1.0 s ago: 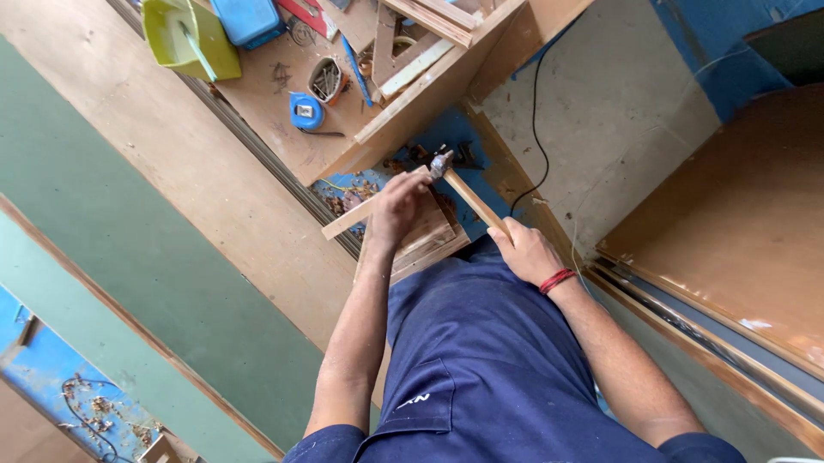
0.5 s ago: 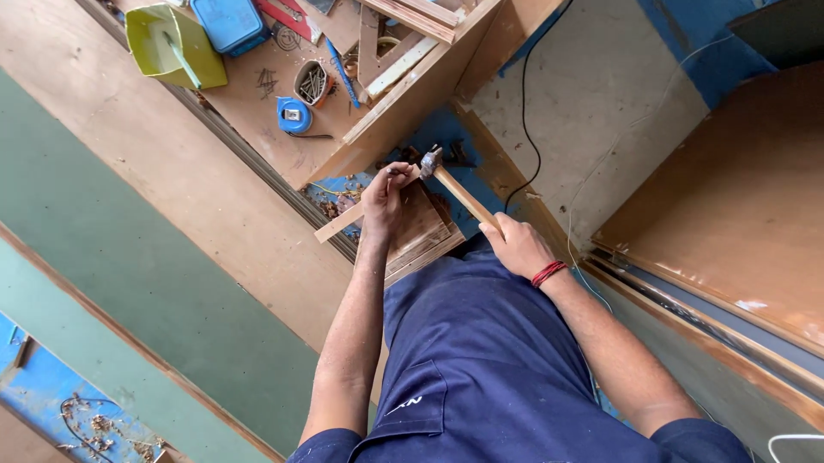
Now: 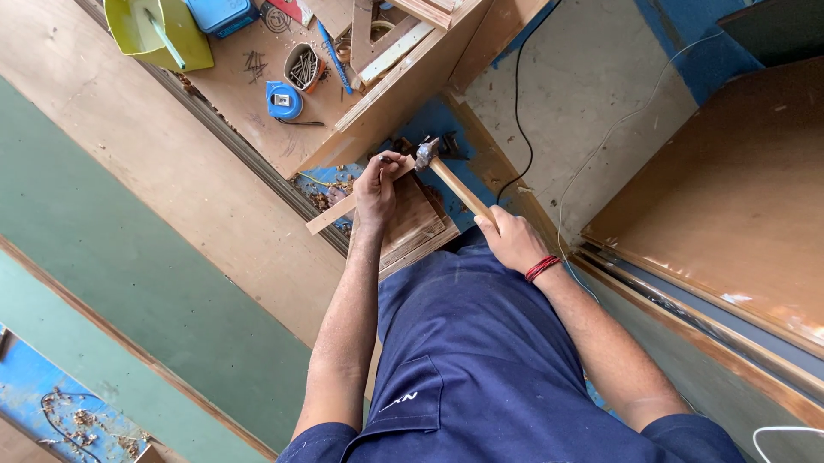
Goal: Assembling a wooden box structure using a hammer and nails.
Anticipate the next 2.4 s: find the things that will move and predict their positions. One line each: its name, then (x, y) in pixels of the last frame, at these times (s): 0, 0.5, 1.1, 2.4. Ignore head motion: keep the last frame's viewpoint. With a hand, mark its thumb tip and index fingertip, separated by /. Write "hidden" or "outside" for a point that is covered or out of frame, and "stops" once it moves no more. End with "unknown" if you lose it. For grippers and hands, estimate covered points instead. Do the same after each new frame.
claw hammer with wooden handle: (455, 184) (455, 185) (456, 184) (450, 201)
left hand: (384, 166)/(395, 156) (387, 166)/(397, 157) (395, 170)/(404, 158) (399, 179)/(407, 172)
right hand: (479, 217)/(493, 228) (479, 217)/(492, 227) (480, 219)/(492, 232) (486, 250)/(489, 242)

